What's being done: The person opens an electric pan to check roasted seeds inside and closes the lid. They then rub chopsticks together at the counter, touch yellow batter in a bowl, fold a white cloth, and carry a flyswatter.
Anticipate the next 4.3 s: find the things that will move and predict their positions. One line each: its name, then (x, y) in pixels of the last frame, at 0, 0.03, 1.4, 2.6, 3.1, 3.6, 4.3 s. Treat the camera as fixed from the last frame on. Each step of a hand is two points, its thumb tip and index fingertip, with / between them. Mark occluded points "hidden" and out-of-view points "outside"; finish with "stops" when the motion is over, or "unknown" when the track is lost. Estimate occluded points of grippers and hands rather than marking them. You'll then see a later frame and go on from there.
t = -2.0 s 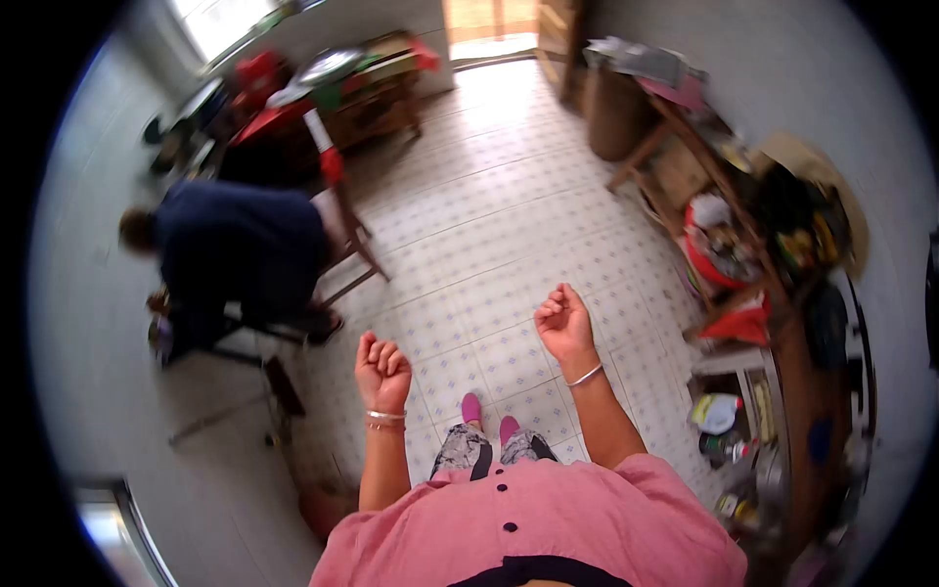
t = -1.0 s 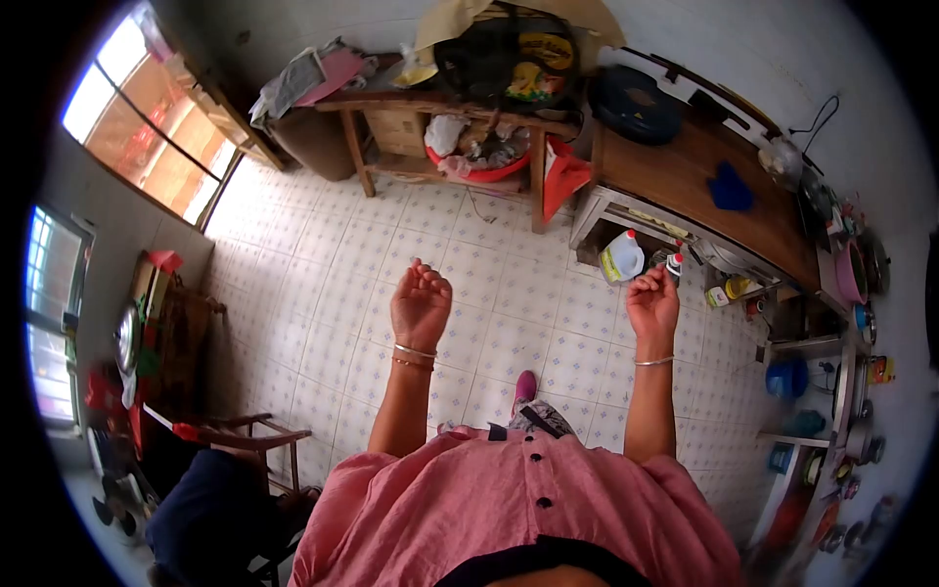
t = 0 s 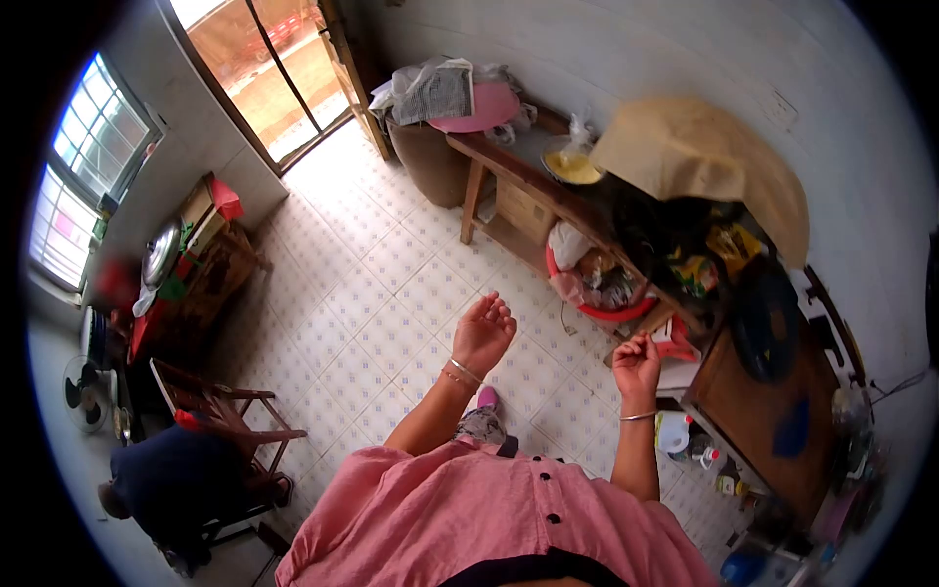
bowl of yellow batter: (572, 166) (572, 166) (560, 155) (536, 100) (536, 103) (530, 93) (536, 102)
small knotted clear plastic bag: (578, 142) (578, 142) (578, 142) (532, 90) (541, 91) (577, 91) (583, 89)
left hand: (485, 298)/(493, 296) (477, 286)/(486, 284) (522, 134)/(528, 134) (516, 93)/(520, 95) (515, 97)/(520, 95) (513, 93)/(517, 93) (517, 106)/(520, 103)
right hand: (648, 335)/(646, 333) (641, 320)/(637, 318) (577, 173)/(588, 174) (535, 82)/(543, 78) (530, 82)/(536, 80) (560, 80)/(560, 80) (551, 84)/(560, 84)

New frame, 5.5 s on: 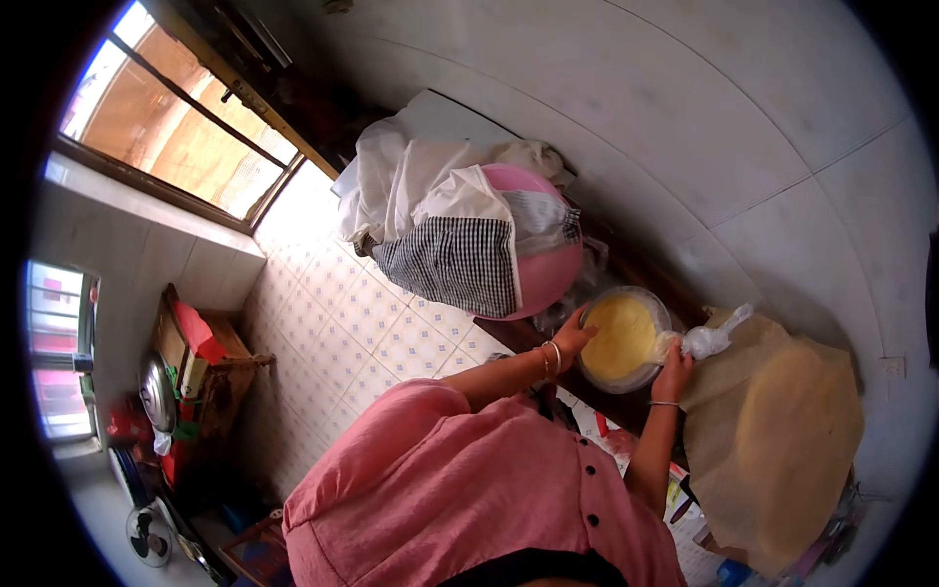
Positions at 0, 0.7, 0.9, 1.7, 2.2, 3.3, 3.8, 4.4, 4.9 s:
small knotted clear plastic bag: (701, 342) (655, 303) stops
white cloth with checkered trim: (436, 223) (436, 223) (436, 223) (415, 195) (365, 180) (216, 139) (207, 149) (212, 151) (223, 151)
left hand: (598, 327)/(592, 306) (598, 335)/(589, 314) (563, 314)/(568, 310) (366, 206)/(375, 205) (355, 170)/(370, 175) (159, 110)/(160, 104) (155, 120)/(154, 119) (141, 128)/(142, 129) (141, 136)/(142, 133)
right hand: (679, 339)/(674, 338) (664, 358)/(676, 358) (666, 346)/(676, 334) (433, 152)/(438, 140) (280, 188)/(267, 184) (210, 177)/(231, 133) (212, 198)/(222, 176) (240, 195)/(242, 184) (281, 86)/(278, 89)

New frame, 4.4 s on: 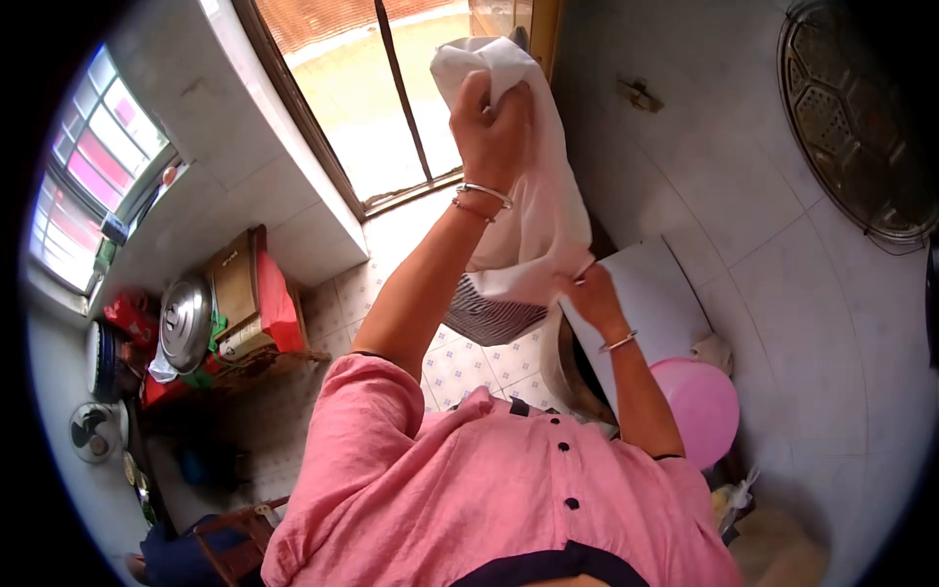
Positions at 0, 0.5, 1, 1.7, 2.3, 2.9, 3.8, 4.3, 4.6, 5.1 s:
white cloth with checkered trim: (531, 198) (553, 217) (543, 220) (518, 186) (522, 237) (511, 254) (488, 235) (504, 194) (493, 166) (498, 191)
left hand: (519, 91)/(512, 91) (505, 99)/(505, 95) (476, 103)/(474, 95) (476, 100)/(478, 84) (512, 207)/(517, 180) (417, 150)/(415, 138) (428, 134)/(470, 124) (407, 149)/(407, 151) (495, 242)/(463, 224) (441, 211)/(442, 206)
right hand: (551, 290)/(551, 274) (671, 222)/(662, 217) (669, 218)/(669, 208) (561, 206)/(572, 175) (524, 166)/(518, 144) (562, 156)/(537, 136) (513, 172)/(525, 142) (528, 94)/(533, 95) (502, 79)/(502, 80) (528, 86)/(508, 87)

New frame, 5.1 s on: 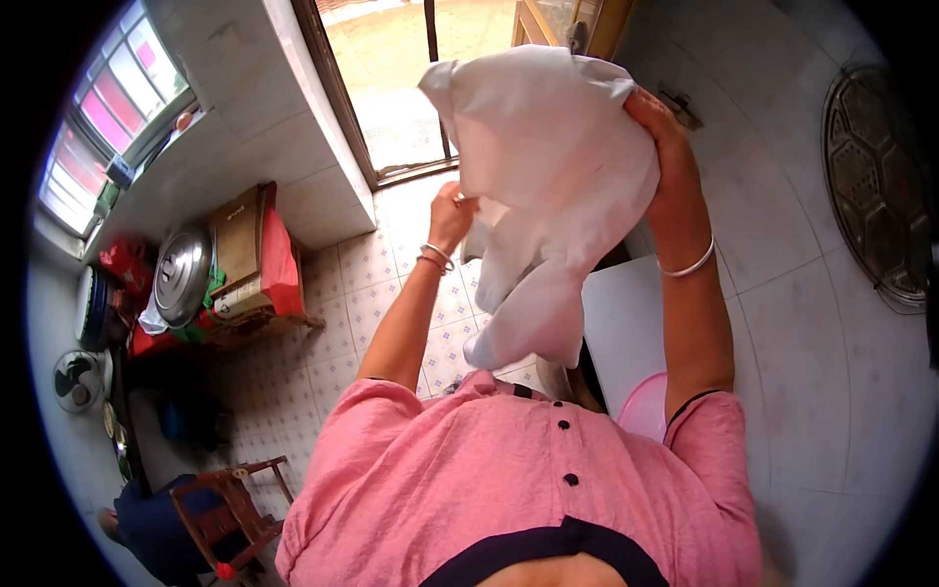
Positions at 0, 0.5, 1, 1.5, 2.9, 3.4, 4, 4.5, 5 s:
white cloth with checkered trim: (546, 183) (610, 229) (533, 297) (515, 269) (671, 309) (664, 314) (665, 305) stops
left hand: (476, 193)/(478, 188) (538, 279)/(568, 282) (551, 259)/(562, 242) (546, 158)/(554, 177) (691, 292)/(706, 288) (693, 301)/(712, 286) (697, 361)/(699, 360) (662, 560)/(658, 566) outside
right hand: (624, 90)/(601, 85) (738, 123)/(705, 101) (565, 265)/(571, 260) (534, 298)/(534, 261) (663, 329)/(663, 327) (642, 367)/(640, 366) (631, 408)/(629, 403) outside outside

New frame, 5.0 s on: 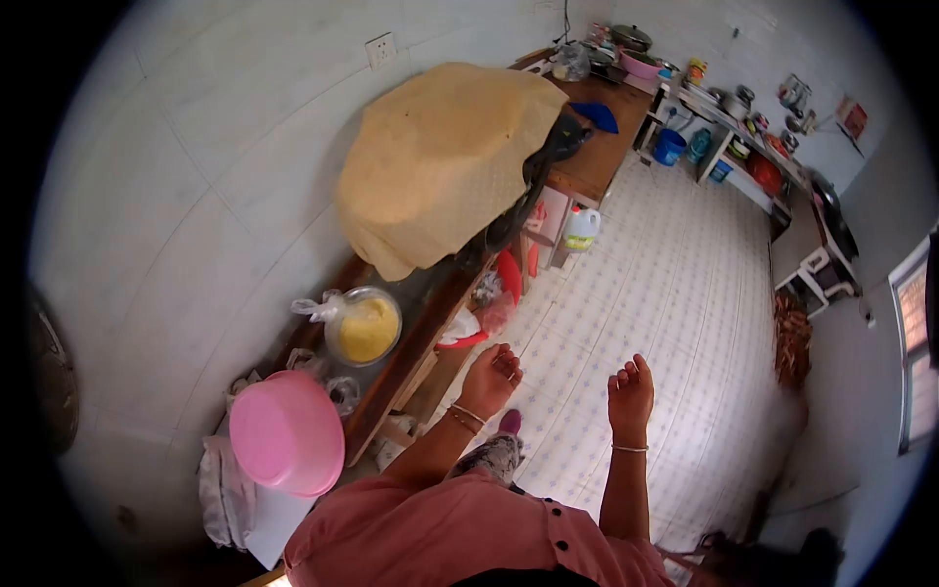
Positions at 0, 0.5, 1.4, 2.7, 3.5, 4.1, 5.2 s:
left hand: (496, 346)/(502, 348) (624, 248)/(629, 249) (700, 192)/(704, 194) (741, 130)/(744, 131) (749, 133)/(751, 134) (788, 157)/(790, 158) (798, 164)/(797, 167)
right hand: (643, 363)/(635, 356) (714, 297)/(710, 293) (756, 227)/(754, 227) (773, 160)/(772, 159) (775, 150)/(774, 150) (803, 177)/(802, 176) (799, 165)/(799, 167)

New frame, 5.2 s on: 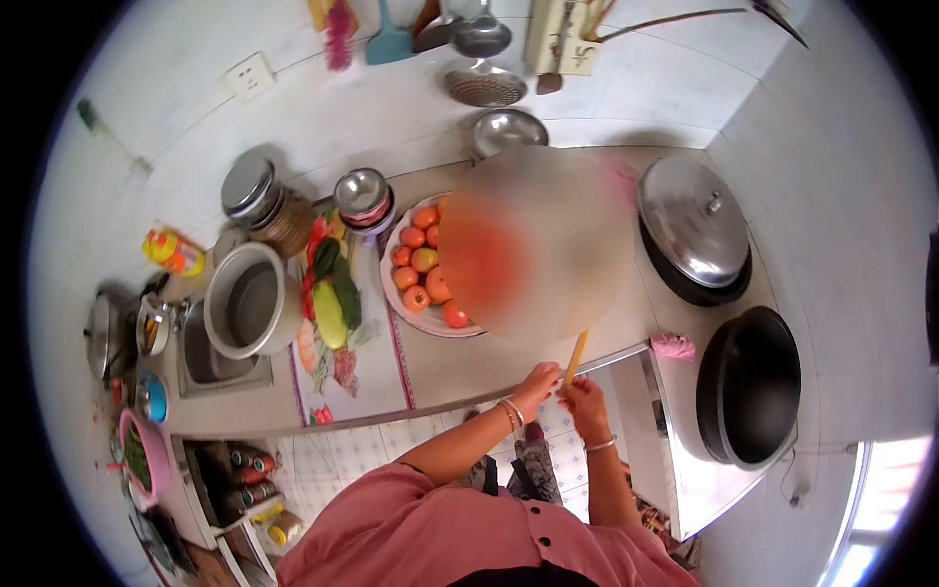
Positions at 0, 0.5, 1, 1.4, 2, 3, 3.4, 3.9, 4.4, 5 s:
pink flyswatter with wooden handle: (581, 343) (600, 343) (500, 429) outside hidden hidden hidden hidden hidden hidden
left hand: (560, 370)/(560, 369) (591, 405)/(587, 397) (471, 530)/(464, 511) outside outside unknown
right hand: (566, 385)/(565, 380) (599, 359)/(589, 359) (487, 494)/(471, 499) outside outside unknown

